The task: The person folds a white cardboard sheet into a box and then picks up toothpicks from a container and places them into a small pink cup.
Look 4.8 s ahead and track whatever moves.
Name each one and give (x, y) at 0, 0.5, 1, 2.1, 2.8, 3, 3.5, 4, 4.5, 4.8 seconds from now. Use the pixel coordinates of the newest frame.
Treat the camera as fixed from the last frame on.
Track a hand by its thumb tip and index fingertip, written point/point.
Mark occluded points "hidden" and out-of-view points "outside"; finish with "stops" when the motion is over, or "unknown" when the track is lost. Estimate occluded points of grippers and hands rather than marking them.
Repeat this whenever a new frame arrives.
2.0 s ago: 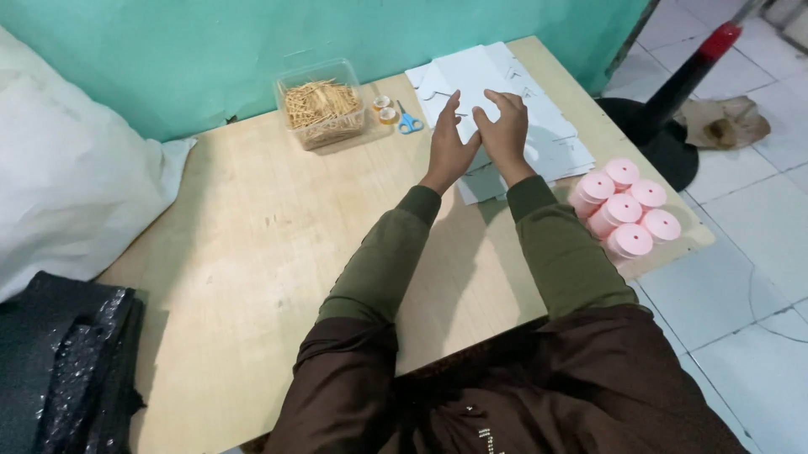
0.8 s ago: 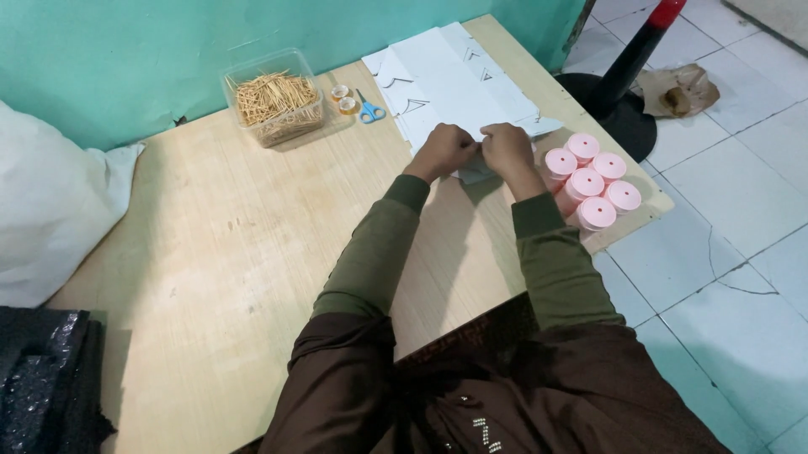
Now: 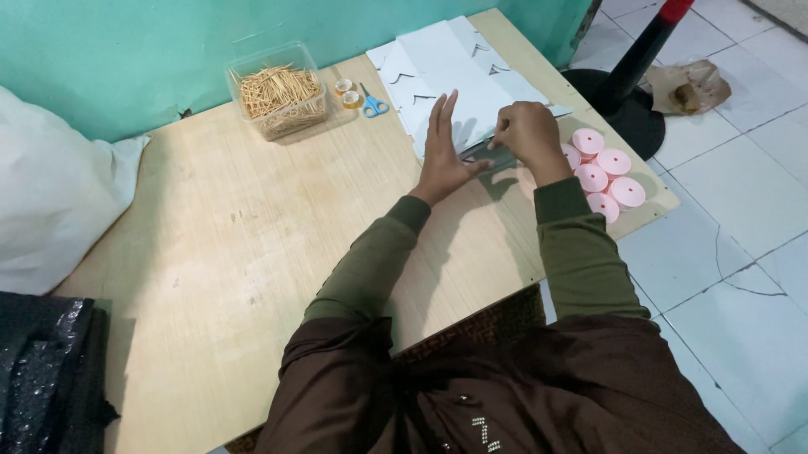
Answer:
white cardboard box sheet: (465, 83) (442, 64) (451, 85) (292, 209) (292, 218) (295, 225) (291, 222) (293, 219) (293, 225) (281, 222)
left hand: (492, 161)/(455, 87) (460, 141)/(428, 123) (438, 128)/(399, 116) (198, 276)/(185, 271) (317, 295)/(320, 268) (335, 288)/(337, 266) (320, 246)/(321, 244) (340, 238)/(331, 233) (334, 230)/(340, 235) (340, 239)/(343, 232)
right hand: (501, 136)/(500, 138) (517, 75)/(507, 75) (544, 49)/(549, 41) (379, 158)/(386, 147) (421, 208)/(387, 185) (423, 236)/(395, 214) (410, 206)/(399, 206) (382, 203)/(380, 202) (366, 219)/(365, 215) (348, 232)/(350, 234)

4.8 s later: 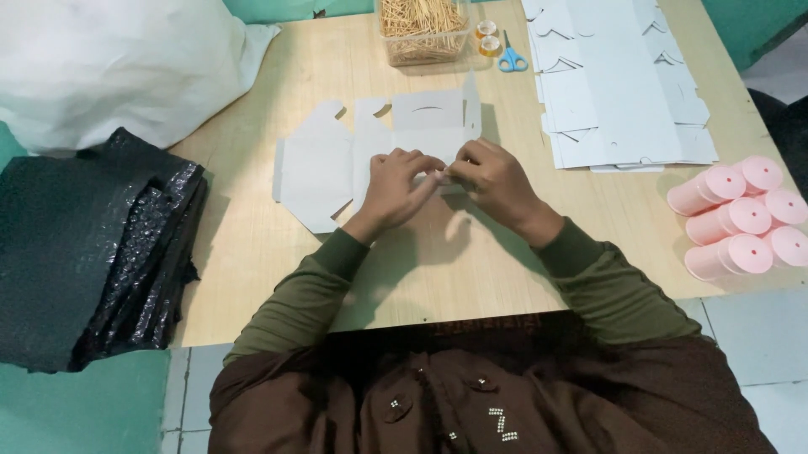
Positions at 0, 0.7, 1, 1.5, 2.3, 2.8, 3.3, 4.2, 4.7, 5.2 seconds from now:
white cardboard box sheet: (391, 141) (416, 160) (408, 165) (415, 169) (418, 166) (425, 174) (420, 158) (445, 151) (423, 151) (422, 157)
left hand: (440, 176)/(441, 172) (343, 198)/(356, 205) (331, 255)/(372, 231) (321, 235)/(326, 228) (350, 205)/(341, 213) (370, 206)/(372, 204) (388, 204)/(384, 204) (412, 218)/(396, 201) (343, 213)/(388, 207) (369, 208)/(384, 205)
right hand: (449, 172)/(451, 175) (502, 188)/(475, 174) (425, 246)/(401, 223) (390, 219)/(384, 214) (389, 201)/(389, 205) (489, 221)/(454, 202) (448, 200)/(447, 197) (429, 207)/(415, 200) (472, 152)/(471, 160) (437, 232)/(438, 222)

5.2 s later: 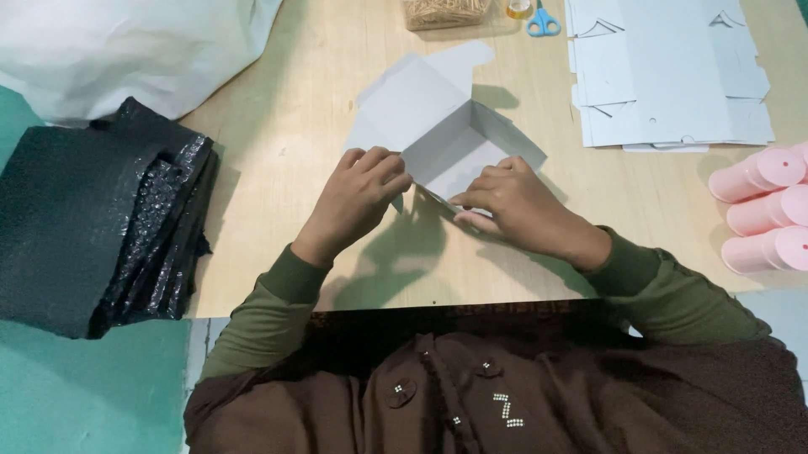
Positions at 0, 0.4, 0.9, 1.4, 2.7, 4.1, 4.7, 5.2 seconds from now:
white cardboard box sheet: (442, 136) (430, 142) (431, 146) (430, 141) (433, 135) (468, 141) (381, 49) (329, 31)
left hand: (384, 188)/(400, 186) (433, 194)/(424, 193) (437, 183)/(423, 185) (445, 187)/(438, 194) (446, 183)/(462, 170) (438, 179)/(418, 138) (334, 93)/(322, 36) (289, 76)/(280, 37)
right hand: (454, 218)/(456, 206) (476, 176)/(467, 178) (474, 182)/(467, 182) (471, 186)/(462, 182) (474, 191)/(472, 183) (502, 153)/(526, 103) (426, 72)/(459, 3) (365, 52)/outside

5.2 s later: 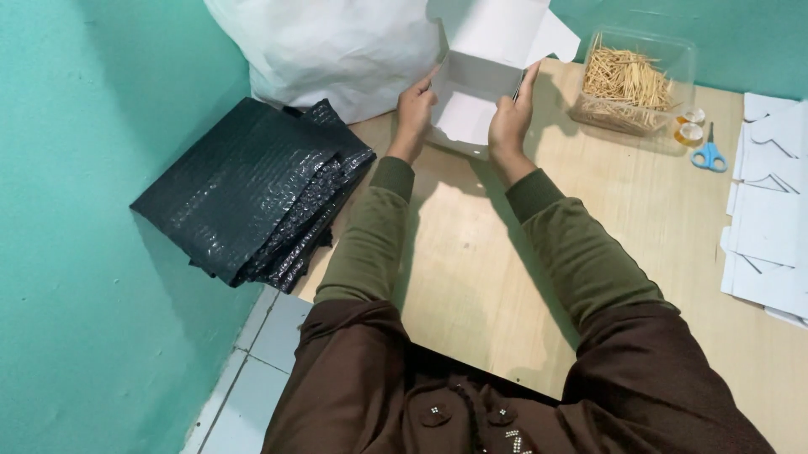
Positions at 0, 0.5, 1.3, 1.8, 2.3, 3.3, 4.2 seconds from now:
white cardboard box sheet: (486, 76) (483, 101) (481, 90) stops
clear plastic toothpick container: (629, 86) (629, 86) (629, 86) (629, 86) (640, 73) (634, 111) (621, 146)
left hand: (433, 100)/(439, 66) (439, 119)/(444, 91) (458, 101)/(457, 80) (575, 82)/(576, 59) (566, 90)/(552, 78) (561, 132)/(553, 118) (563, 171)/(541, 144)
right hand: (508, 102)/(544, 62) (512, 120)/(543, 89) (525, 108)/(533, 95) (644, 84)/(660, 61) (651, 110)/(678, 99) (643, 150)/(660, 137) (632, 196)/(660, 175)

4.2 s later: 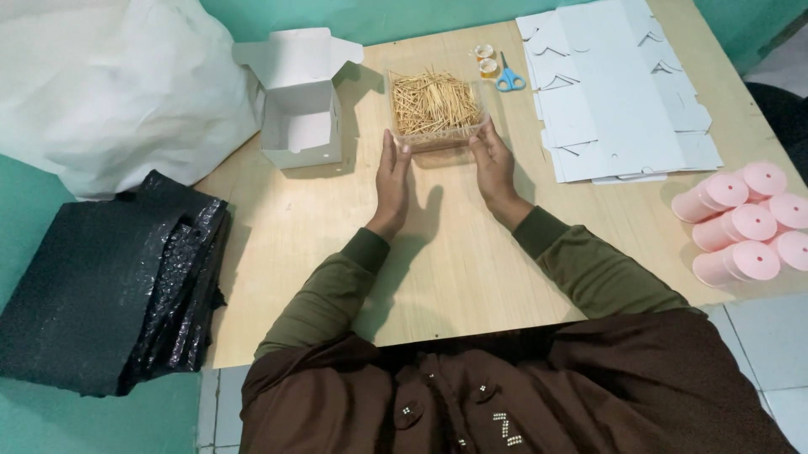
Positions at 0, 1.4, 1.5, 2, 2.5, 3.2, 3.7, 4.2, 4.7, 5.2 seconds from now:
small pink cup: (718, 267) (718, 267) (699, 278) (700, 273) (694, 271) (498, 207) (459, 216) (464, 224) (457, 242) (461, 256)
pink lid with a hole: (757, 261) (757, 261) (728, 264) (728, 259) (720, 256) (507, 187) (461, 198) (466, 204) (461, 229) (463, 244)
left hand: (406, 145)/(385, 129) (726, 263)/(697, 222) (730, 267)/(703, 229) (742, 261)/(728, 232) (726, 259)/(719, 232) (500, 209)/(487, 179) (457, 223)/(442, 193) (469, 236)/(434, 182) (476, 257)/(469, 223) (466, 269)/(462, 250)
right hand: (474, 140)/(488, 113) (709, 291)/(788, 304) (702, 290)/(780, 303) (692, 284)/(760, 291) (680, 278)/(749, 282) (488, 224)/(530, 192) (452, 236)/(483, 191) (486, 221)/(496, 166) (437, 248)/(464, 215) (444, 264)/(454, 228)

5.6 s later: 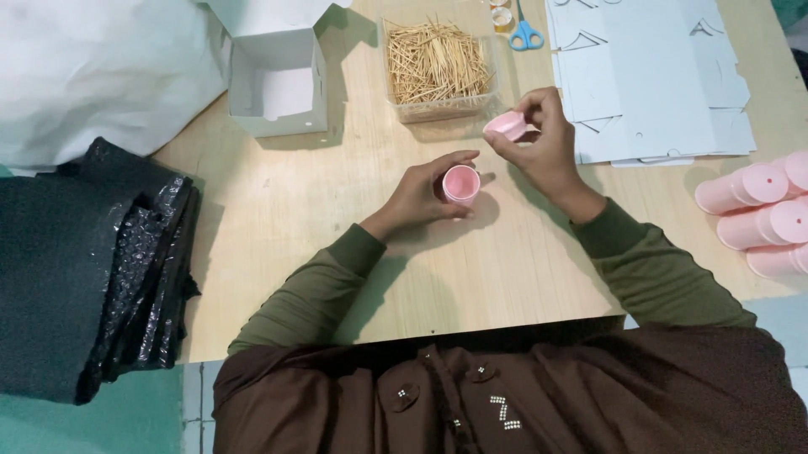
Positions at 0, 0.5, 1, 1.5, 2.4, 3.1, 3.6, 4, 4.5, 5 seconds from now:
clear plastic toothpick container: (438, 68) (438, 68) (429, 58) (438, 84) stops
small bunch of toothpicks: hidden hidden hidden hidden (434, 76) (433, 65) (443, 92) (441, 92) (443, 100) (456, 164)
left hand: (473, 221)/(477, 151) (385, 141)/(395, 122) (387, 108)/(373, 81) (385, 130)/(386, 105) (431, 85)/(429, 86) (435, 62)/(427, 45) (445, 89)/(424, 43) (436, 87)/(417, 44) (446, 94)/(436, 53) (459, 164)/(459, 149)
right hand: (490, 132)/(525, 108) (503, 152)/(517, 120) (487, 83)/(500, 48) (494, 107)/(488, 90) (441, 80)/(446, 81) (440, 69)/(439, 68) (437, 104)/(437, 94) (443, 96)/(445, 91) (446, 114)/(444, 105) (454, 176)/(459, 172)

